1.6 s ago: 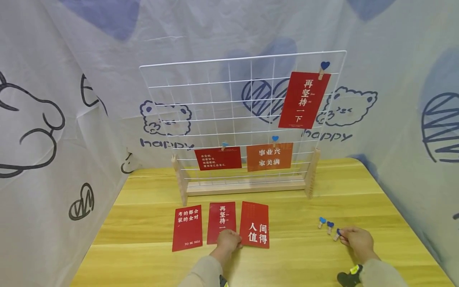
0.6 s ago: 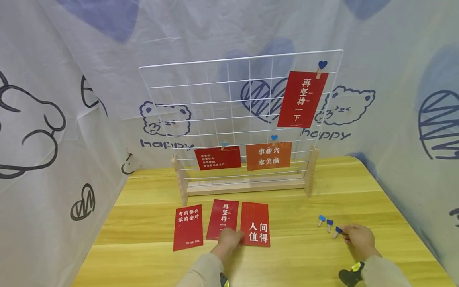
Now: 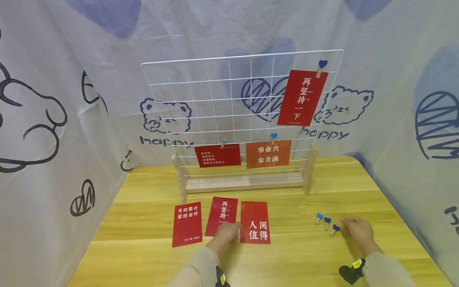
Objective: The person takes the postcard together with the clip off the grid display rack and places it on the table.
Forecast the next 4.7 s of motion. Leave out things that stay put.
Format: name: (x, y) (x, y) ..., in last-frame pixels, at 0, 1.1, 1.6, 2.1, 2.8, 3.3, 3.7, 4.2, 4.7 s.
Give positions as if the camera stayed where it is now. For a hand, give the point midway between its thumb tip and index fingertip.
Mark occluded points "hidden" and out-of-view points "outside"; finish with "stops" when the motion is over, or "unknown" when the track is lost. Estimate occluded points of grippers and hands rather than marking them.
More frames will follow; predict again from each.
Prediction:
left hand: (238, 223) (241, 195) (246, 179) (249, 164) (260, 147) (262, 137) (266, 131) (269, 125) unknown
right hand: (335, 216) (318, 180) (315, 162) (312, 142) (313, 116) (316, 99) (320, 83) (326, 70) unknown

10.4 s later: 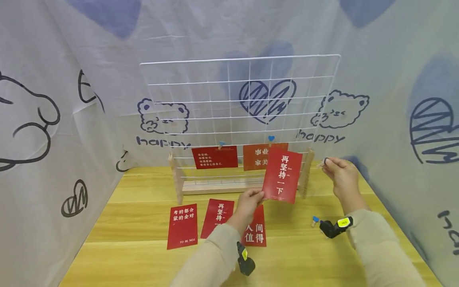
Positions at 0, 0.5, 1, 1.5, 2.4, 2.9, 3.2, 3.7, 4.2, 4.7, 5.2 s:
red portrait postcard reading 再坚持一下: (282, 175) (283, 189) (283, 202) (283, 210) (286, 224) (286, 225) (286, 226) stops
wooden clip with dark blue heart: (323, 163) (321, 182) (323, 201) (326, 218) (329, 239) (323, 243) stops
left hand: (262, 189) (262, 201) (262, 210) (264, 218) (268, 229) (269, 231) (270, 234) (271, 233) (269, 231) (267, 229) (256, 219)
right hand: (318, 158) (317, 177) (319, 195) (323, 210) (322, 229) (317, 235) (316, 237) (316, 237) (319, 237) (322, 233) (313, 222)

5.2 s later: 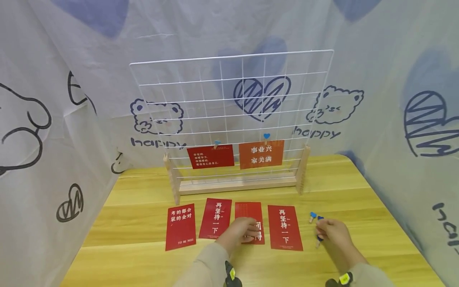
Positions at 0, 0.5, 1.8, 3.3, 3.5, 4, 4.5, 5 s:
left hand: (253, 217) (237, 209) (201, 186) (185, 172) (186, 170) (187, 167) (188, 166) (190, 164)
right hand: (311, 219) (292, 206) (253, 179) (224, 146) (222, 144) (219, 142) stops

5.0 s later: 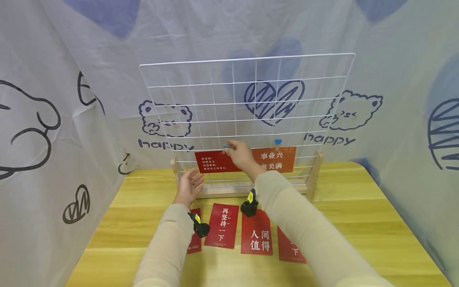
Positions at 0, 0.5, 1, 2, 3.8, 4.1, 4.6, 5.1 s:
red landscape postcard with small white text: (219, 161) (219, 161) (218, 163) (217, 165) (215, 187) (216, 195) (218, 209) (216, 223)
wooden clip with light blue heart: (226, 149) (226, 150) (226, 150) (230, 148) (244, 166) (247, 175) (258, 189) (269, 202)
right hand: (225, 144) (224, 144) (224, 146) (230, 145) (243, 163) (248, 171) (258, 184) (270, 197)

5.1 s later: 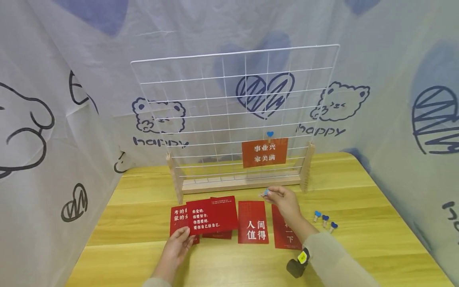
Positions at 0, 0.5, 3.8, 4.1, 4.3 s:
red landscape postcard with small white text: (212, 215) (210, 229) hidden (209, 267) (209, 267)
wooden clip with light blue heart: (264, 194) (275, 205) (316, 257) stops
left hand: (191, 223) (188, 236) unknown
right hand: (264, 188) (273, 198) (314, 250) stops

